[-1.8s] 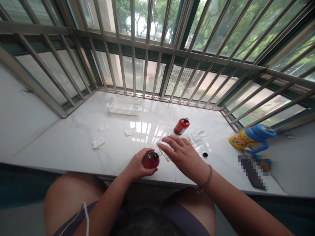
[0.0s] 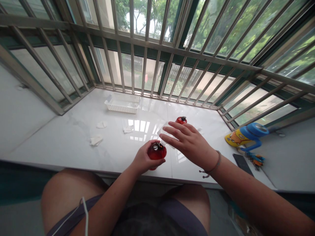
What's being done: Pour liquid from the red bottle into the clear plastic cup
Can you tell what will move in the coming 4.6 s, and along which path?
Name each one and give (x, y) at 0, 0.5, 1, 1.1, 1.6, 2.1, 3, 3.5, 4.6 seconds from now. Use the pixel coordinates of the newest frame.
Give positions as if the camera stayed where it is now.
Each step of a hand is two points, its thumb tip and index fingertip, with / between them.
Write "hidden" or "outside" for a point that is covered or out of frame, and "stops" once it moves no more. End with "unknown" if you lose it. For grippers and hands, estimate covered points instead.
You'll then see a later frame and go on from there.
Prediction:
red bottle with screw neck: (157, 151) (157, 151) (157, 151) (157, 151) (157, 151) (157, 150) (160, 147) (143, 151) (139, 143)
clear square plastic bottle: (166, 136) (166, 132) (166, 132) (166, 132) (165, 131) (166, 129) (168, 133) (171, 148) (175, 150)
left hand: (164, 161)/(159, 143) (166, 161)/(160, 142) (165, 160)/(159, 142) (165, 161)/(159, 142) (165, 160)/(159, 143) (165, 160)/(159, 143) (169, 157)/(162, 139) (151, 156)/(145, 141) (139, 143)/(137, 130)
right hand: (172, 141)/(161, 137) (173, 139)/(162, 137) (174, 139)/(162, 137) (174, 139)/(162, 137) (173, 139)/(161, 137) (173, 139)/(161, 137) (176, 138)/(163, 135) (170, 153)/(173, 140) (198, 153)/(202, 149)

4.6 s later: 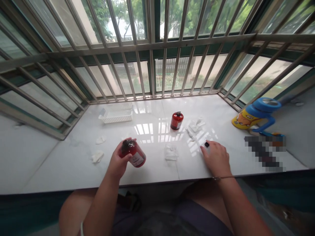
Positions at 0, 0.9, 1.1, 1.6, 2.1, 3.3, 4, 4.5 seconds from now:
red bottle with screw neck: (134, 153) (150, 173) (153, 177) (154, 183) (156, 168) (159, 173) (117, 166) (83, 148)
black screw cap: (207, 144) (168, 171) (163, 174) (161, 170) (158, 165) (164, 168) (97, 138) (47, 117)
left hand: (132, 154)/(130, 139) (157, 182)/(149, 160) (160, 185)/(154, 164) (162, 192)/(158, 168) (164, 178)/(156, 153) (166, 180)/(159, 157) (85, 157)/(115, 127) outside/(97, 106)
right hand: (203, 147)/(207, 141) (171, 175)/(163, 165) (166, 180)/(158, 167) (166, 185)/(154, 177) (167, 173)/(166, 152) (165, 172)/(171, 166) (172, 185)/(167, 184) unknown

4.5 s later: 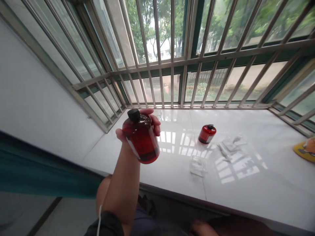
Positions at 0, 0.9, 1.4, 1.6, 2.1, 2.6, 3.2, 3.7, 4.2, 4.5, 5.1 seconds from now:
red bottle with screw neck: (142, 138) (159, 151) (154, 159) stops
clear square plastic bottle: (198, 167) (198, 167) (198, 167) (198, 167) (198, 167) (198, 166) (194, 168) (193, 168) (192, 169) (193, 169) (230, 163)
black screw cap: (134, 115) (156, 146) (151, 156) stops
white pump head with tube: (225, 153) (225, 153) (225, 153) (221, 148) (221, 163) (205, 162) (197, 165) (197, 166) (196, 165) (195, 164) (241, 160)
left hand: (110, 126)/(151, 111) (164, 153)/(156, 141) (160, 162)/(152, 151) (160, 165)/(149, 152) (198, 177)/(194, 160) (200, 172)/(200, 154) (195, 176)/(194, 160) (196, 177)/(193, 159) (194, 176)/(193, 159) (193, 174)/(191, 160) (176, 177)/(172, 162)

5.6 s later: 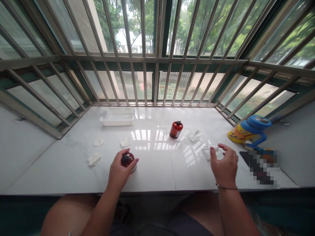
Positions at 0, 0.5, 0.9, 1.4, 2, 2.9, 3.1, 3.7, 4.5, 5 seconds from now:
red bottle with screw neck: (128, 162) (140, 155) (140, 150) (145, 137) (144, 140) (160, 145) (164, 146) (191, 153) (195, 153) (195, 153)
red bottle with black pump: (176, 130) (176, 130) (169, 138) (165, 171) (154, 172) (151, 170) (151, 170) (151, 170) (127, 153) (127, 152)
clear square plastic bottle: (195, 136) (195, 136) (195, 136) (195, 136) (195, 136) (195, 136) (195, 136) (195, 136) (193, 136) (157, 150)
black screw cap: (125, 159) (138, 152) (138, 148) (143, 133) (143, 133) (161, 138) (165, 139) (196, 148) (200, 147) (200, 147)
left hand: (136, 158)/(129, 150) (146, 152)/(142, 147) (146, 148)/(142, 143) (154, 140)/(144, 128) (155, 171)/(158, 161) unknown
right hand: (212, 149)/(218, 145) (173, 131)/(185, 123) (165, 139)/(171, 130) (158, 178)/(164, 160) (147, 175)/(153, 160) (172, 166)/(178, 153) (168, 154)/(178, 141) (186, 151)/(197, 143) (188, 127)/(193, 127) (182, 131)/(179, 129)

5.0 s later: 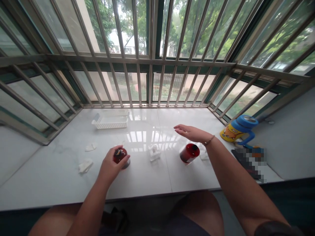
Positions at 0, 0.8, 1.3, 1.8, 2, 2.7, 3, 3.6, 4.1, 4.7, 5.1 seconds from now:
red bottle with screw neck: (190, 153) (167, 133) (151, 127) stops
clear square plastic bottle: (204, 154) (204, 154) (204, 154) (193, 140) (175, 134) (170, 132) stops
clear square plastic bottle: (155, 153) (155, 153) (155, 153) (155, 153) (155, 153) (149, 174) (155, 177) stops
black screw cap: (195, 148) (168, 127) (151, 120) stops
white pump head with tube: (209, 148) (209, 148) (209, 148) (195, 135) (177, 128) (172, 127) stops
left hand: (128, 155)/(122, 148) (127, 155)/(122, 148) (127, 155)/(122, 148) (128, 155)/(122, 148) (128, 155)/(122, 148) (138, 159)/(123, 145) (157, 182)/(155, 163) (159, 178)/(160, 171) (159, 177)/(156, 175) (159, 178)/(154, 173) (156, 187)/(151, 174)
right hand: (176, 133)/(174, 130) (165, 138)/(170, 129) (180, 152)/(179, 149) (188, 147)/(189, 141) (174, 140)/(175, 133) (147, 181)/(148, 164) (152, 184)/(156, 167) (151, 182)/(155, 168) (151, 182)/(155, 168) (152, 182)/(155, 168) (150, 184)/(154, 169)

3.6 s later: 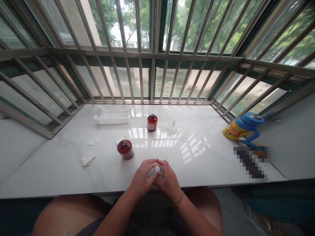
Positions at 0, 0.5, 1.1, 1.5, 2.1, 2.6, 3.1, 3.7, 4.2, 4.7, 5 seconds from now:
left hand: (159, 173)/(161, 167) (160, 172)/(156, 170) (159, 173)/(154, 169) (157, 182)/(152, 169) (158, 182)/(154, 169) (158, 182)/(155, 166) (158, 181)/(155, 169) (157, 174)/(157, 167) (153, 170)/(152, 165) (152, 172)/(151, 165) (152, 174)/(151, 166)

